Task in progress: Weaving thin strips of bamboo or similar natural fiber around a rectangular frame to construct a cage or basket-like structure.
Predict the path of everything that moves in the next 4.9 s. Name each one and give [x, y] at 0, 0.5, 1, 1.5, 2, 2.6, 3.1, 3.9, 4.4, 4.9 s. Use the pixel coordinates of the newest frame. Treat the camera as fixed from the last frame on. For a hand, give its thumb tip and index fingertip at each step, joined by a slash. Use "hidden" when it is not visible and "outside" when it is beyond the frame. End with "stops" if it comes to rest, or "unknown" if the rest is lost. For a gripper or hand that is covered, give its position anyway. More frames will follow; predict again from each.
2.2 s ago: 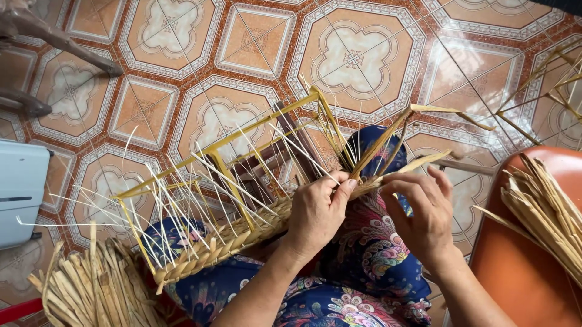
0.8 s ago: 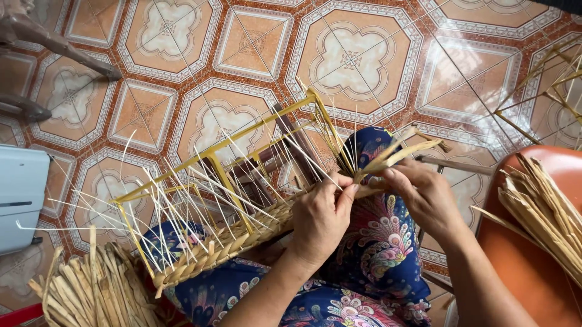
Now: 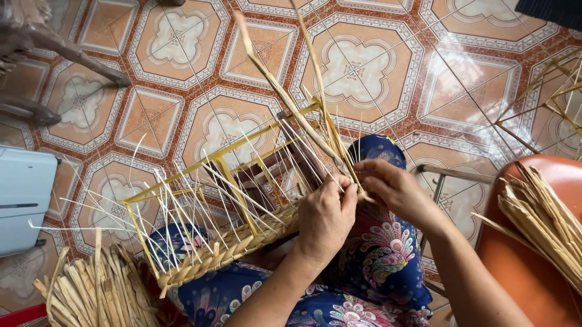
yellow wire basket frame with woven base: [238, 195] [240, 197] [240, 194] [242, 193] [239, 195] [239, 196] [242, 194] [241, 198] [247, 236] [223, 259]
left hand: [355, 183]/[349, 188] [346, 196]/[345, 184] [355, 202]/[355, 186] [354, 206]/[360, 197] [350, 184]/[353, 182] [342, 183]/[352, 175] [375, 180]/[358, 170] outside outside/[189, 326] outside
right hand: [366, 179]/[358, 172] [373, 173]/[369, 168] [397, 167]/[393, 165] [430, 160]/[426, 164] [510, 147]/[498, 142] [374, 201]/[373, 187] [372, 180]/[372, 171] [385, 173]/[359, 166] [368, 212]/[345, 199] outside/[270, 319]

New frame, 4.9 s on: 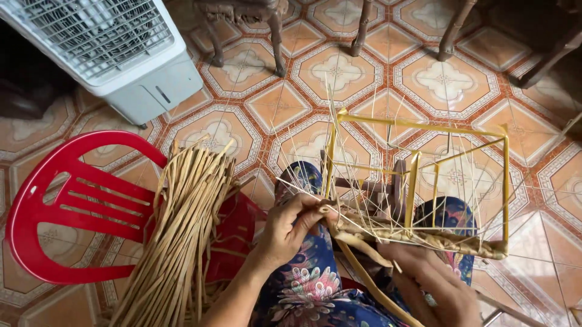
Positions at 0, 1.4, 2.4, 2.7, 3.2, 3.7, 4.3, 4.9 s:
yellow wire basket frame with woven base: [411, 189] [414, 181] stops
right hand: [395, 275]/[386, 254] [379, 238]/[392, 208] [378, 238]/[378, 215] [364, 235]/[379, 214] [367, 221]/[375, 207] [360, 192]/[370, 170] [376, 169]/[402, 178] [368, 169]/[395, 184]

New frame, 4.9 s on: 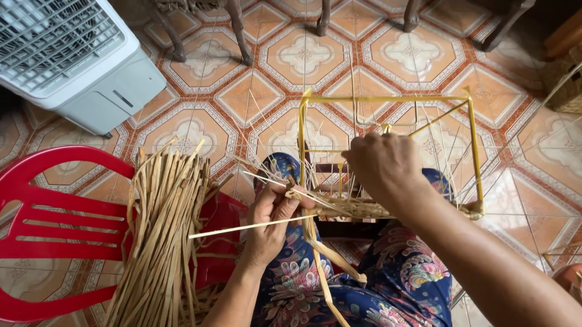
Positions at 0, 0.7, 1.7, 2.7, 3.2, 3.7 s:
left hand: [293, 196]/[301, 196] [293, 192]/[299, 195] [294, 199]/[301, 201] [289, 198]/[297, 198] [291, 200]/[298, 198] [302, 210]/[305, 205]
right hand: [343, 156]/[371, 168] [344, 146]/[340, 121] [376, 218]/[374, 205] [505, 149]/[516, 142] [395, 175]/[408, 173] unknown

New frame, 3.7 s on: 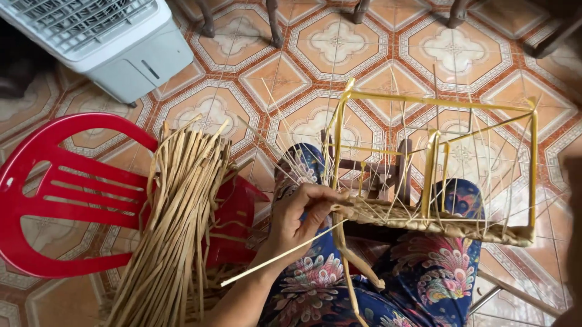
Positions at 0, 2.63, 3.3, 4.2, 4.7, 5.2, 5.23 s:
yellow wire basket frame with woven base: [429, 173] [423, 190] [415, 188] [398, 181] [415, 183] [421, 187] [422, 187]
long dried fiber strands: hidden hidden hidden [387, 219] [379, 224] [370, 229] [371, 229]
left hand: [333, 203]/[336, 199] [184, 192]/[183, 194] [190, 205]/[188, 205] [185, 212]/[187, 206] [317, 242]/[317, 226] [332, 220]/[336, 209] [333, 220]/[338, 210]

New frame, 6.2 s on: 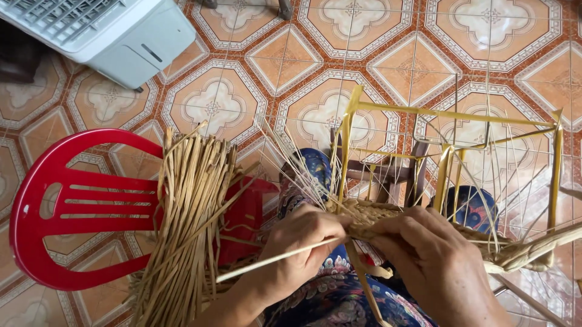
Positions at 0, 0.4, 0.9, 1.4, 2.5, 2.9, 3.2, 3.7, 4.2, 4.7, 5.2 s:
yellow wire basket frame with woven base: [446, 186] [445, 187] [447, 187] [448, 190] [449, 190] [446, 189] [450, 189] [450, 188] [445, 185] [453, 187] [457, 190]
long dried fiber strands: [509, 256] [507, 254] [511, 255] [518, 256] [487, 231] [487, 246] [487, 245] [490, 227] [468, 184] [486, 225] [498, 244]
left hand: [348, 238]/[339, 231] [345, 253]/[339, 243] [351, 230]/[347, 222] [355, 233]/[350, 223] [360, 243]/[360, 233] [359, 243]/[358, 233] [361, 238]/[362, 226] [362, 238]/[359, 228] [359, 232]/[354, 224] [361, 232]/[356, 222] [373, 234]/[367, 227]
right hand: [379, 243]/[382, 228] [366, 240]/[365, 216] [371, 268]/[379, 246] [411, 315]/[401, 269] [402, 255]/[401, 242] [397, 254]/[407, 233] [385, 259]/[402, 240] [419, 253]/[424, 240] [406, 225]/[412, 222] [398, 226]/[390, 209] [378, 245]/[395, 226]

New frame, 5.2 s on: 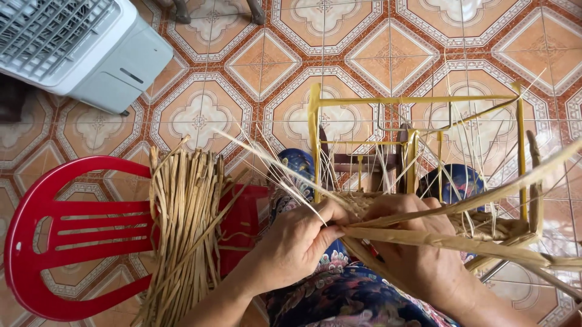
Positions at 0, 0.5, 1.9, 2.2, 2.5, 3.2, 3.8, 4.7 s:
yellow wire basket frame with woven base: [416, 174] [416, 171] [415, 170] [410, 166] [408, 166] [409, 165] [410, 174] [407, 181]
long dried fiber strands: [464, 223] [457, 201] [481, 221] [480, 222] [471, 209] [461, 207] [454, 197] [458, 124]
left hand: [345, 231]/[338, 224] [342, 225]/[340, 221] [352, 223]/[357, 213] [347, 215]/[350, 211] [345, 214]/[316, 208] [348, 213]/[336, 201] [364, 231]/[357, 223] [352, 227]/[349, 224]
right hand: [353, 241]/[365, 219] [360, 236]/[368, 215] [385, 195]/[363, 191] [387, 238]/[385, 222] [399, 250]/[390, 236] [355, 260]/[343, 240] [418, 256]/[405, 222] [418, 243]/[410, 238]

